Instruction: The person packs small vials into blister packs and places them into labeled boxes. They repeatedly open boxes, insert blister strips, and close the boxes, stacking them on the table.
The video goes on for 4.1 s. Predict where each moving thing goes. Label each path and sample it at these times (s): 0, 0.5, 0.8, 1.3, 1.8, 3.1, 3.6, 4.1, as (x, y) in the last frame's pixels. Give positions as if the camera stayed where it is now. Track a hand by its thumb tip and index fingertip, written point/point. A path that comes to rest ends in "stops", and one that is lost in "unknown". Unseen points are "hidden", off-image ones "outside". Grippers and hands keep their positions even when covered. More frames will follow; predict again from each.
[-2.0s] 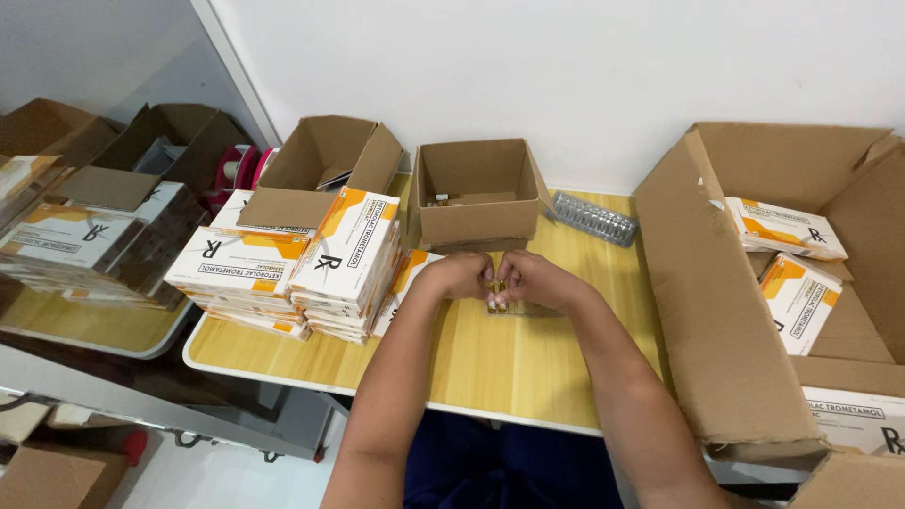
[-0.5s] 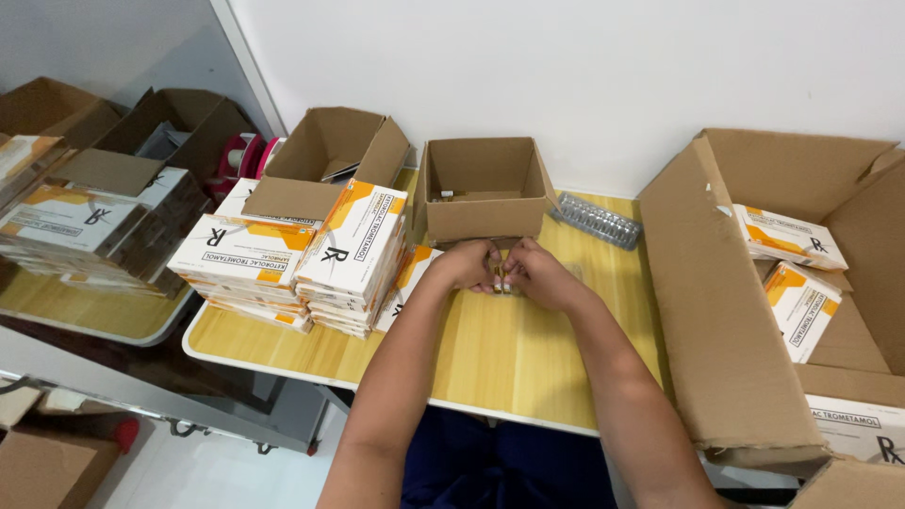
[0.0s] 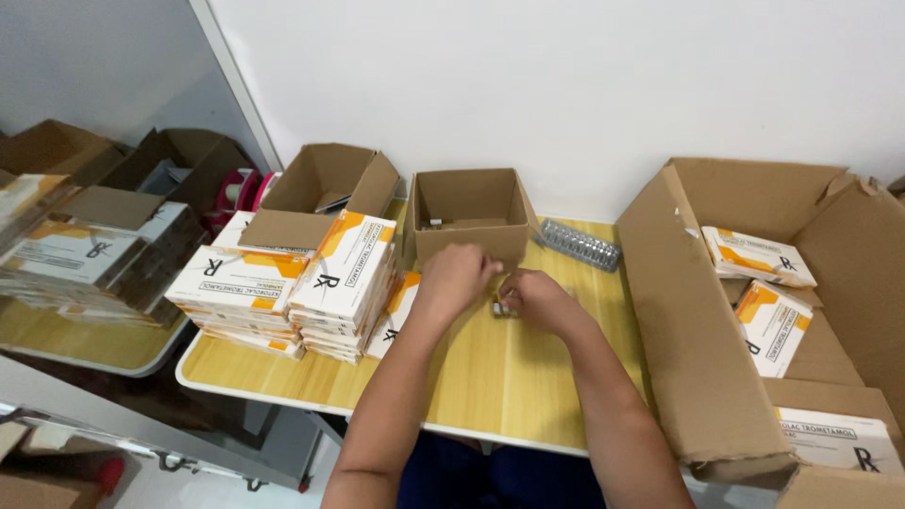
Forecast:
amber vial 4: hidden hidden hidden hidden hidden (517, 275) (524, 271) (526, 299)
left hand: (494, 267)/(479, 269) (473, 224)/(469, 224) (473, 225)/(469, 223) (465, 183)/(460, 180) (467, 159)/(467, 154) (514, 273)/(510, 277) (517, 277)/(520, 271) (524, 319)/(519, 290)
right hand: (507, 303)/(505, 297) (501, 264)/(512, 235) (497, 229)/(507, 232) (476, 213)/(478, 215) (471, 200)/(472, 202) (523, 315)/(523, 300) (525, 283)/(533, 265) (536, 303)/(539, 297)

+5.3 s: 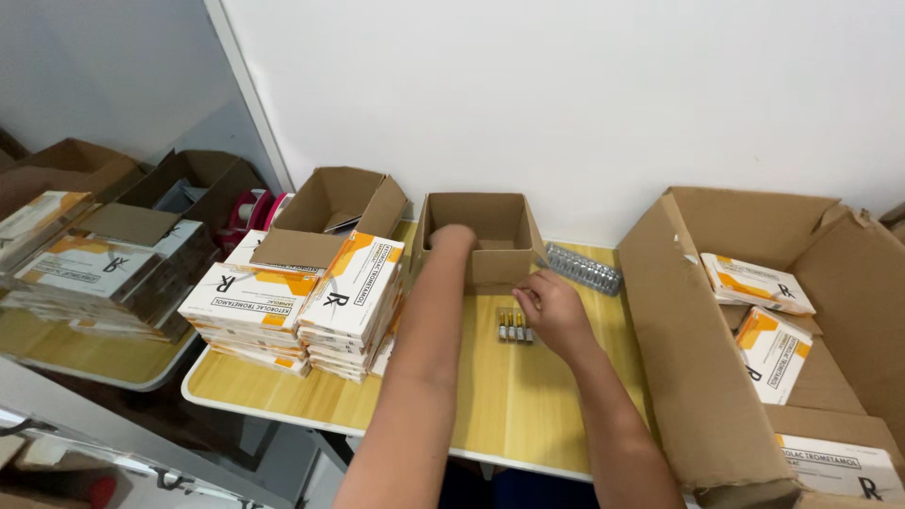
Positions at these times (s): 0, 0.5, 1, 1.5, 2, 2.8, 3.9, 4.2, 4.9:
clear plastic vial tray: (534, 327) (534, 327) (534, 327) (534, 327) (534, 327) (534, 327) (543, 347) (534, 351) (533, 343)
amber vial 5: hidden hidden hidden hidden (536, 266) (524, 334) hidden hidden (528, 342)
amber vial 6: hidden hidden hidden hidden (460, 182) (519, 306) (539, 322) (534, 341) (537, 345)
left hand: (466, 237)/(465, 236) (462, 234)/(462, 233) (467, 230)/(467, 229) (460, 209)/(462, 209) (465, 177)/(463, 171) (524, 294)/(522, 289) (527, 329)/(534, 322) (530, 331)/(537, 322) (462, 248)/(457, 245)
right hand: (514, 294)/(519, 291) (481, 228)/(482, 225) (470, 226)/(468, 230) (486, 224)/(488, 225) (548, 275)/(551, 268) (528, 340)/(527, 334) (544, 329)/(546, 323) (536, 352)/(539, 344) (483, 234)/(482, 236)

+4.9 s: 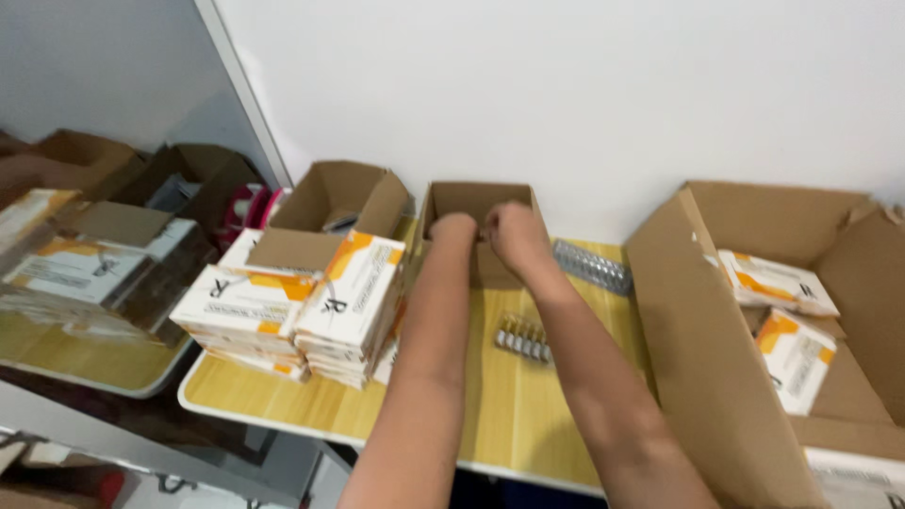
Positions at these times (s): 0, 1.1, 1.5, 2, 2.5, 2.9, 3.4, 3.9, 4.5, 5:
clear plastic vial tray: (536, 344) (536, 344) (536, 344) (536, 344) (536, 344) (536, 344) (552, 359) (551, 357) (535, 339) (535, 339)
amber vial 7: hidden hidden (563, 290) (565, 345) hidden hidden hidden hidden (549, 343) (549, 343)
amber vial 8: hidden (481, 166) (516, 268) (548, 311) (559, 308) (574, 330) (558, 350) (556, 350) hidden hidden
left hand: (469, 241)/(464, 238) (484, 164)/(484, 162) (524, 256)/(532, 253) (553, 308)/(556, 308) (548, 309)/(560, 282) (548, 335)/(553, 317) (546, 344)/(548, 331) (548, 339)/(549, 326) (474, 224)/(464, 220) (471, 229)/(465, 226)
right hand: (493, 230)/(492, 231) (485, 227)/(483, 221) (570, 275)/(571, 273) (564, 353)/(567, 342) (565, 321)/(565, 307) (581, 331)/(585, 326) (565, 360)/(565, 354) (570, 355)/(566, 351) (493, 215)/(496, 217) (483, 232)/(484, 231)

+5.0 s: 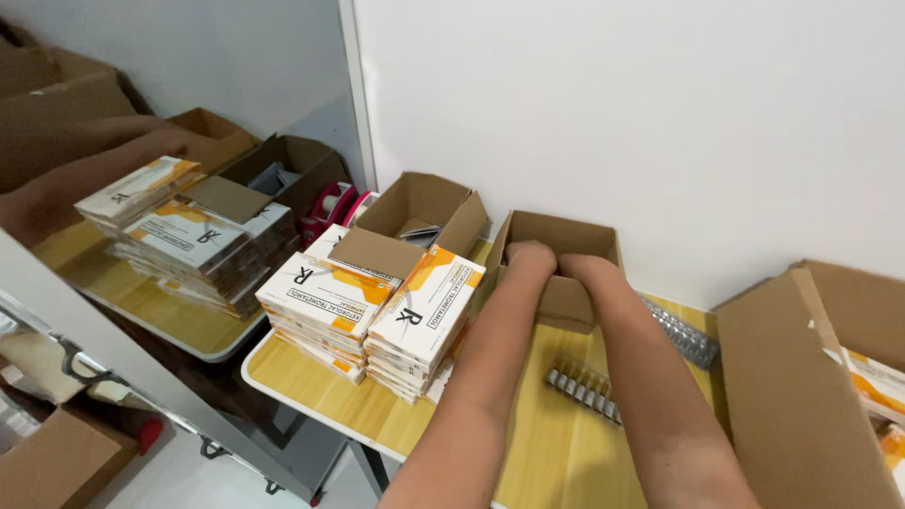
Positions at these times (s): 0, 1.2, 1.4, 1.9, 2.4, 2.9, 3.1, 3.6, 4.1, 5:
clear plastic vial tray: (591, 392) (591, 392) (591, 392) (591, 392) (605, 405) (616, 408) (616, 408) (597, 388) stops
amber vial 9: hidden hidden hidden (646, 414) (620, 413) (617, 404) stops
amber vial 10: hidden (568, 257) (578, 268) (639, 358) (636, 360) (646, 376) (631, 402) (591, 475) (617, 414) (621, 407)
left hand: (546, 268)/(538, 264) (564, 267)/(556, 265) (568, 273)/(560, 276) (634, 352)/(631, 372) (635, 357)/(625, 372) (648, 372)/(630, 377) (637, 375)/(626, 380) (637, 378)/(622, 379) (639, 387)/(622, 386) (652, 390)/(636, 389)
right hand: (555, 274)/(556, 273) (553, 276)/(559, 275) (580, 256)/(578, 255) (652, 413)/(651, 409) (629, 429)/(636, 405) (655, 389)/(661, 389) (639, 399)/(642, 393) (606, 487)/(599, 468) (649, 430)/(641, 417) (641, 438)/(642, 434)

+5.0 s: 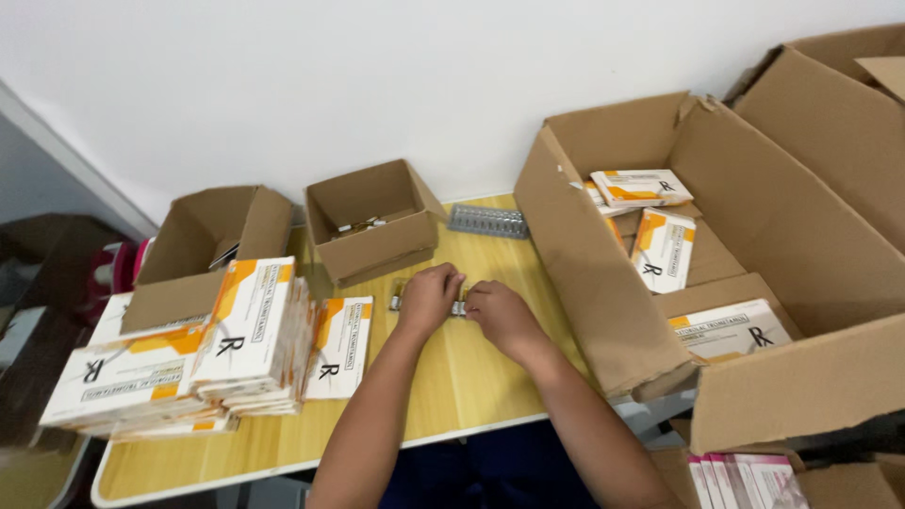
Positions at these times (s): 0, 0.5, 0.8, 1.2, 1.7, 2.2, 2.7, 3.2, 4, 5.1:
clear plastic vial tray: (431, 300) (433, 296) (425, 292) (425, 292) (425, 292) (425, 292) (425, 292) (425, 292) (425, 292) (426, 281)
white and orange Rx carton: (663, 250) (663, 250) (663, 250) (671, 258) (654, 210) (549, 195) (489, 266) stops
folded paper leaflet: hidden hidden hidden hidden hidden hidden (203, 252) (234, 246) (326, 203) (365, 307)
left hand: (463, 276)/(454, 283) (462, 276)/(454, 281) (508, 257)/(500, 258) (682, 237)/(676, 236) (664, 202)/(670, 185) (440, 131)/(438, 125) (180, 245)/(166, 238) (208, 246)/(214, 241) (317, 222)/(287, 228) (330, 320)/(327, 306)
right hand: (468, 317)/(468, 314) (470, 332)/(472, 312) (551, 314)/(555, 264) (723, 234)/(715, 229) (690, 210)/(671, 200) (537, 186)/(541, 141) (368, 203)/(365, 178) (324, 243)/(306, 220) (329, 205)/(318, 184) (431, 309)/(430, 277)

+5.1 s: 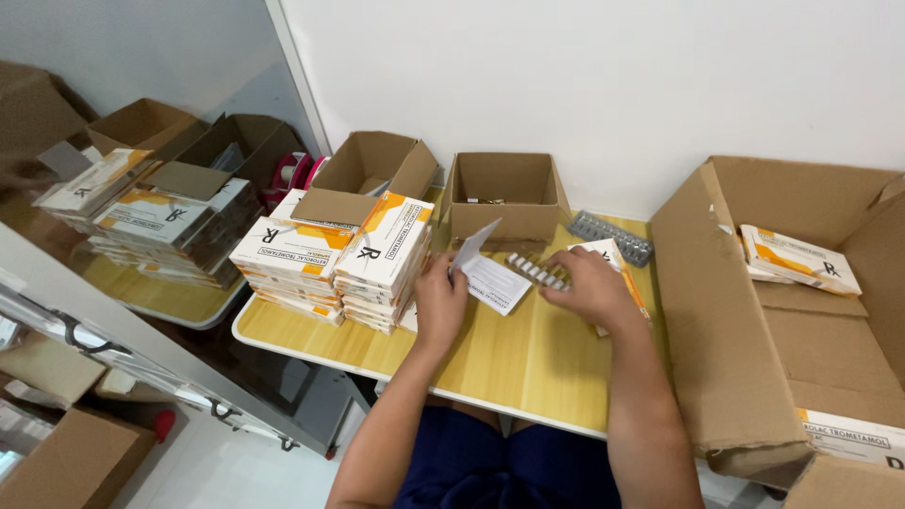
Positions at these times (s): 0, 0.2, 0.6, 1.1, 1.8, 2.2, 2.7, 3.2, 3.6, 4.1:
clear plastic vial tray: (540, 271) (547, 268) (527, 290) (518, 291) (502, 294) (585, 254) (620, 244) (595, 255) (553, 292) (553, 302)
white and orange Rx carton: (612, 279) (612, 279) (612, 279) (612, 279) (612, 279) (612, 279) (600, 297) (522, 338) (482, 330) (487, 332)
folded paper leaflet: (488, 270) (492, 271) (505, 274) (496, 285) (494, 287) (580, 248) (622, 236) (595, 250) (551, 287) (552, 298)
left hand: (457, 268)/(458, 256) (463, 269)/(464, 258) (467, 263)/(478, 265) (498, 280)/(499, 274) (502, 284)/(487, 265) (542, 271)/(549, 259) (615, 326)/(652, 310) (551, 372)/(570, 334) (521, 358)/(541, 346) (520, 356)/(546, 352)
right hand: (544, 294)/(552, 266) (549, 295)/(555, 267) (531, 315)/(540, 268) (525, 322)/(527, 269) (508, 327)/(503, 278) (583, 282)/(594, 245) (617, 266)/(641, 231) (594, 285)/(609, 250) (564, 318)/(562, 283) (573, 328)/(557, 297)

